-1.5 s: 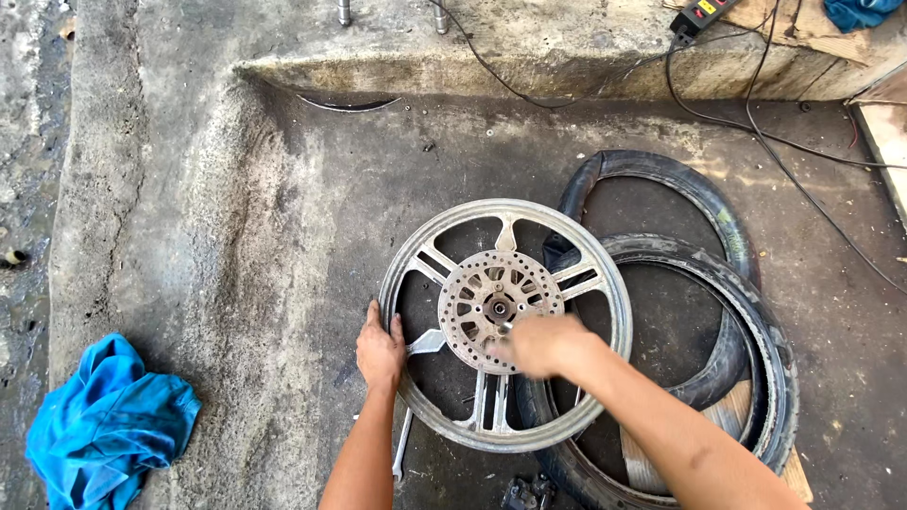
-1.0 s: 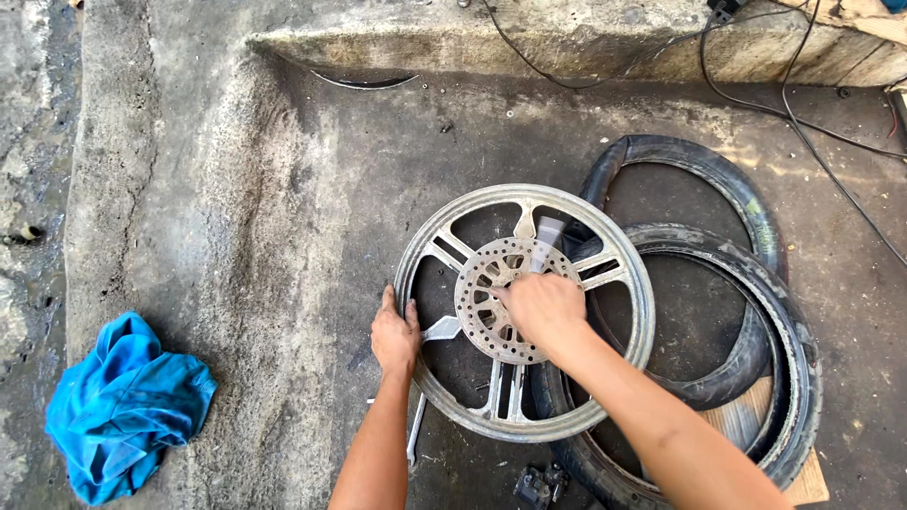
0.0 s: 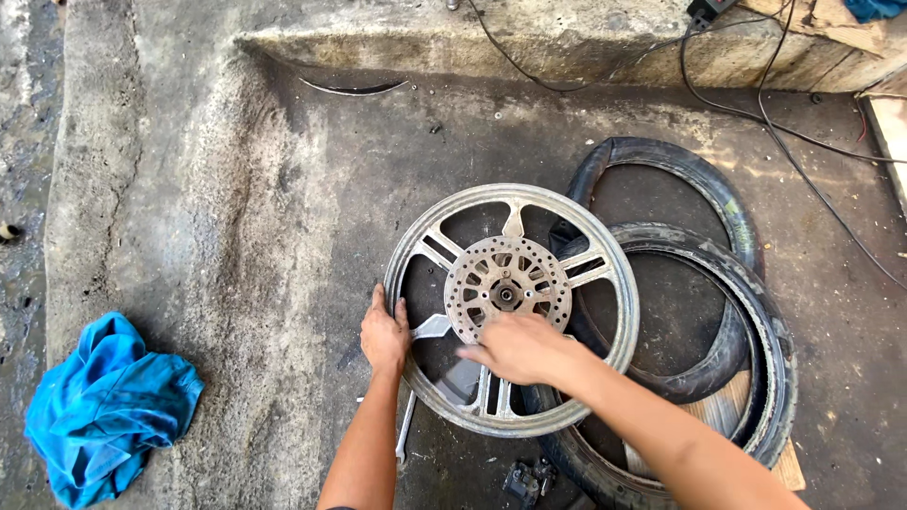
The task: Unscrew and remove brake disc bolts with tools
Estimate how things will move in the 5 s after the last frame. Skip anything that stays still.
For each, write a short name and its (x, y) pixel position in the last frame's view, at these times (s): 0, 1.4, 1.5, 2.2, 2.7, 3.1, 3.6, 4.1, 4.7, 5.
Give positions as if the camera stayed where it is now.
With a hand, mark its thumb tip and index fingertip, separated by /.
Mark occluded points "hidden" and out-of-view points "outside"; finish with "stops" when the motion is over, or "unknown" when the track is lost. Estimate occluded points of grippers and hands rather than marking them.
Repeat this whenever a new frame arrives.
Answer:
L-shaped chrome socket wrench: (475, 371) (519, 313) (518, 306) (506, 240) (512, 343) (568, 399) (507, 472) outside outside (485, 502)
left hand: (400, 300)/(380, 285) (400, 301)/(377, 285) (401, 301)/(379, 285) (401, 300)/(380, 285) (403, 298)/(382, 283) (432, 297)/(419, 288) (488, 426)/(481, 403) (505, 503)/(497, 469) (496, 499)/(485, 467) (486, 505)/(477, 476)
right hand: (460, 350)/(492, 365) (484, 348)/(530, 362) (494, 325)/(545, 339) (498, 305)/(506, 285) (535, 307)/(517, 314) (549, 339)/(539, 320) (484, 499)/(487, 456) outside outside outside

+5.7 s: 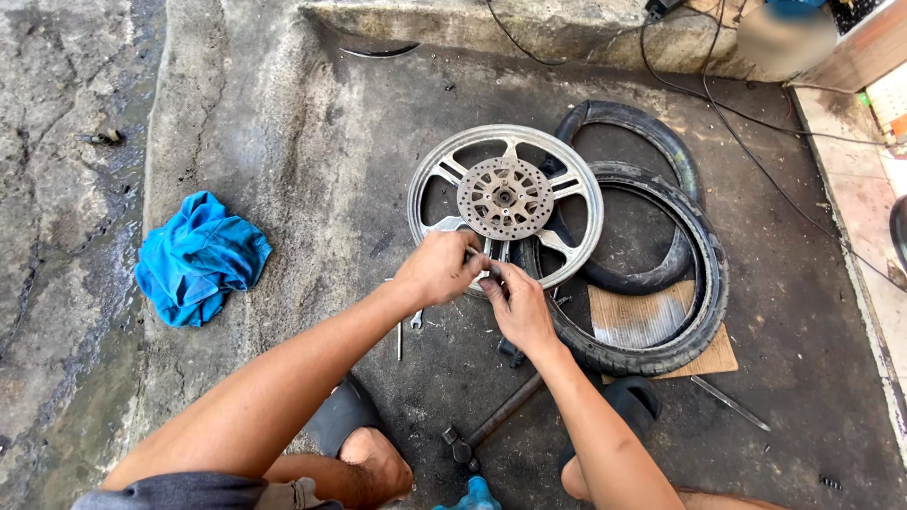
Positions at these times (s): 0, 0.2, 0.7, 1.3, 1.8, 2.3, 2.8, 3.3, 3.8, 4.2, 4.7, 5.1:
L-shaped chrome socket wrench: (479, 258) (481, 238) hidden hidden (482, 157) (535, 175) (486, 197) (438, 218) (489, 165) (535, 184) (540, 202) (501, 249)
left hand: (485, 257)/(479, 256) (481, 241)/(473, 241) (476, 218)/(475, 216) (488, 226)/(497, 215) (523, 220)/(523, 190) (520, 191)/(511, 192) (498, 225)/(503, 230) (501, 213)/(490, 215) (492, 214)/(490, 220) (499, 216)/(498, 221) (509, 208)/(505, 201) (502, 211)/(492, 225)
right hand: (484, 277)/(482, 268) (455, 294)/(451, 291) (436, 259)/(435, 251) (446, 265)/(450, 264) (469, 255)/(466, 252) (486, 257)/(482, 253) (515, 239)/(507, 244) (500, 247)/(494, 248) (519, 244)/(514, 244) (541, 210)/(541, 214) (538, 201)/(542, 199) (501, 247)/(506, 232)

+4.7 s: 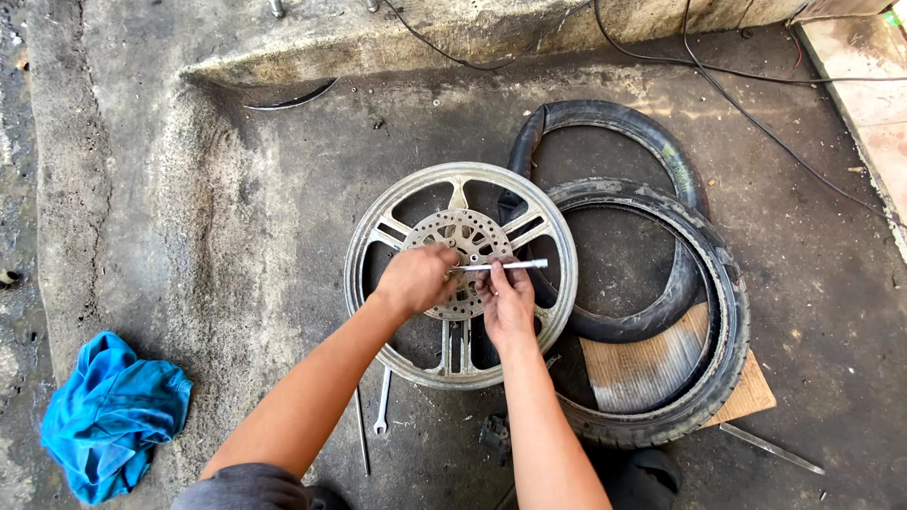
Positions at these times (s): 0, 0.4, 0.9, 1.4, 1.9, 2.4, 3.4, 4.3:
L-shaped chrome socket wrench: (496, 266) (466, 318) (378, 287) (413, 238) (453, 218) (479, 324) (497, 302) (480, 295)
left hand: (458, 283)/(453, 272) (459, 272)/(451, 289) (447, 287)/(441, 291) (444, 285)/(446, 284) (465, 237)/(447, 203) (471, 285)/(476, 301) (461, 270)/(481, 283) (451, 281)/(455, 285)
right hand: (494, 265)/(498, 261) (457, 330)/(461, 311) (485, 326)/(485, 314) (481, 326)/(481, 315) (509, 297)/(509, 290) (553, 300)/(554, 295) (530, 298)/(526, 297) (485, 299)/(486, 303)

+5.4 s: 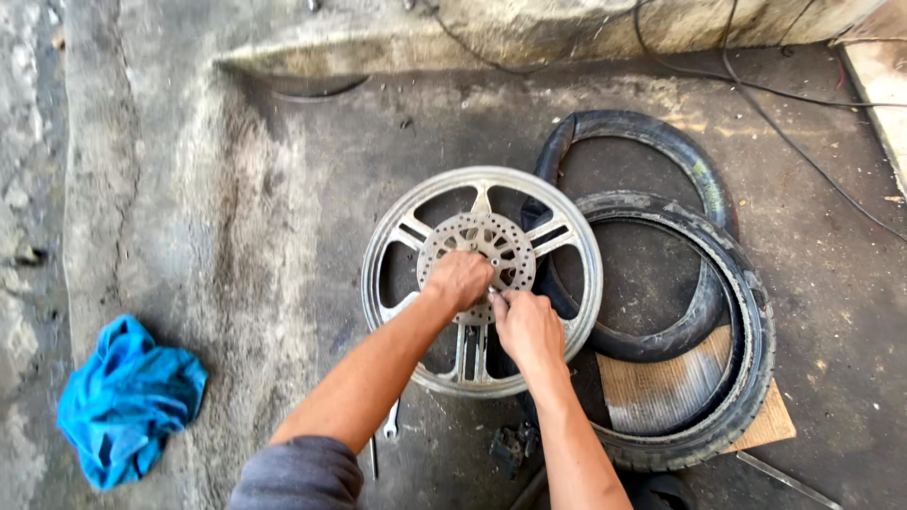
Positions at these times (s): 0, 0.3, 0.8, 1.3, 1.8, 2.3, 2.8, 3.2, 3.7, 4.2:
L-shaped chrome socket wrench: (495, 295) (500, 298) (494, 300) (493, 301) (494, 309) (497, 287) (562, 271) (545, 304) (519, 425) (500, 429)
left hand: (477, 278)/(474, 286) (476, 282)/(475, 292) (471, 284)/(470, 292) (467, 289)/(464, 295) (465, 295)/(463, 299) (473, 273)/(472, 273) (460, 310)/(464, 297) (473, 285)/(469, 294) (474, 283)/(480, 274) (438, 293)/(435, 302)
right hand: (495, 301)/(496, 305) (499, 305)/(497, 308) (496, 306)/(496, 306) (497, 306)/(494, 311) (499, 314)/(496, 311) (496, 305)/(491, 304) (567, 297)/(553, 295) (570, 328)/(556, 313) (533, 459)/(528, 438) (516, 469)/(518, 447)

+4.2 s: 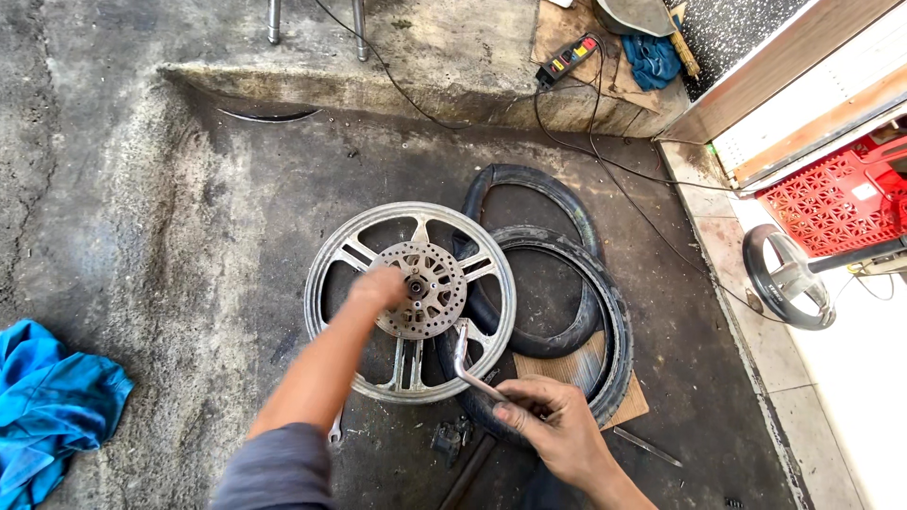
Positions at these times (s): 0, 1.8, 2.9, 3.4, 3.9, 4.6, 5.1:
ball-peen hammer: (466, 477) hidden (451, 272) (445, 264) (458, 253) (443, 264) (442, 258)
left hand: (397, 300)/(394, 308) (410, 267)/(410, 262) (418, 272)/(415, 271) (417, 272)/(413, 272) (380, 277)/(370, 266) (375, 273)/(370, 277) (373, 269)/(369, 277)

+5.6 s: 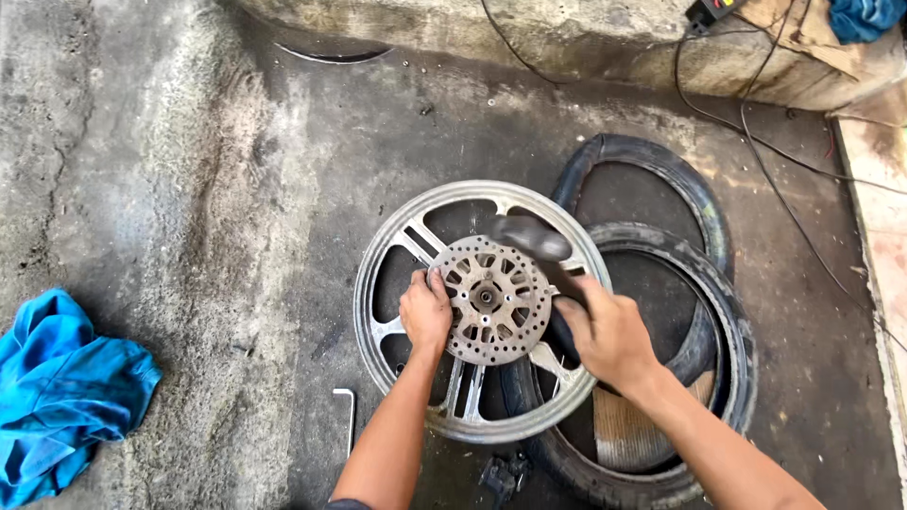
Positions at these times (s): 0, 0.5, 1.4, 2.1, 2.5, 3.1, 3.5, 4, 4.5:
ball-peen hammer: (556, 272) (582, 265) (580, 327) (575, 327) (566, 321) (562, 321) (536, 293) (526, 295) (521, 283)
small metal hex bit: hidden (503, 296) (480, 270) (492, 263) (496, 264) (490, 267) (488, 263) stops
left hand: (434, 268)/(431, 275) (435, 269)/(426, 269) (474, 275)/(473, 268) (470, 272)/(494, 266) (471, 278)/(499, 266) (490, 275)/(493, 267) (488, 279)/(488, 272) stops
right hand: (551, 305)/(559, 302) (574, 302)/(573, 311) (595, 365)/(600, 382) (583, 360)/(587, 379) (575, 354)/(581, 374) (571, 353)/(574, 368) (546, 328)/(550, 332) (538, 324)/(543, 329) (532, 313)/(544, 314)

